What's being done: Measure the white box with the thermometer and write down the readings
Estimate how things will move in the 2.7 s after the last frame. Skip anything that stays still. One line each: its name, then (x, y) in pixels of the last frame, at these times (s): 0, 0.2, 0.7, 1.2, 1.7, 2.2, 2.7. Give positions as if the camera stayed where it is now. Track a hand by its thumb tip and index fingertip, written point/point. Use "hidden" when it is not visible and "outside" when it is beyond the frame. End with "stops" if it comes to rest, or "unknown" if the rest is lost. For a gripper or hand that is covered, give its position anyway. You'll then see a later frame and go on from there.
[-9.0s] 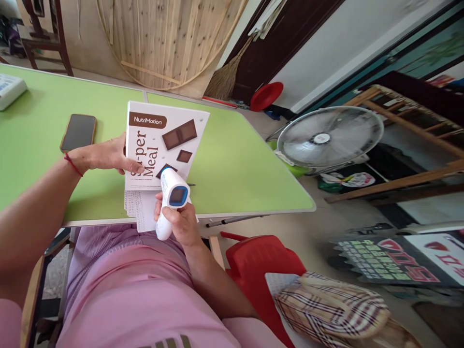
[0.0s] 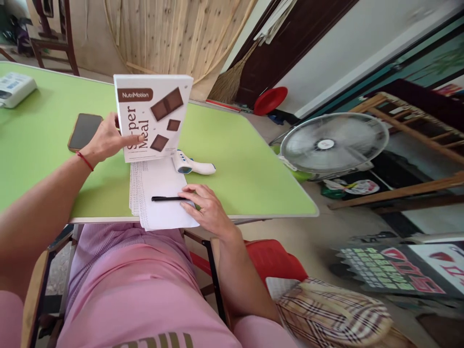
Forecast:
white Super Meal box: (152, 116) (156, 121) (163, 147) stops
white and blue infrared thermometer: (190, 165) (190, 165) (190, 165) (193, 173) hidden (172, 203) (177, 206)
left hand: (147, 143)/(140, 125) (149, 146)/(147, 137) (149, 173)/(156, 156) (146, 174)/(153, 161) (145, 174)/(149, 163) stops
right hand: (182, 201)/(174, 196) (181, 201)/(173, 196) (199, 182)/(190, 168) unknown

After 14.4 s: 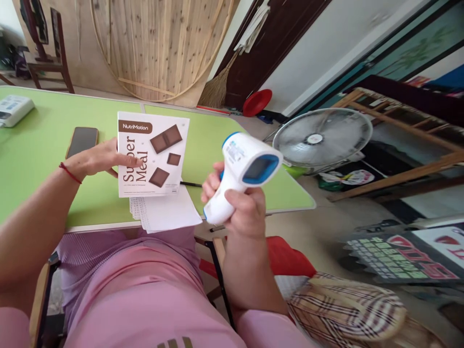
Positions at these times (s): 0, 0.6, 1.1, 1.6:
white and blue infrared thermometer: (238, 176) (172, 202) stops
right hand: (215, 189)/(212, 169) (158, 211)/(156, 200) (154, 213)/(156, 208) (154, 213)/(156, 212)

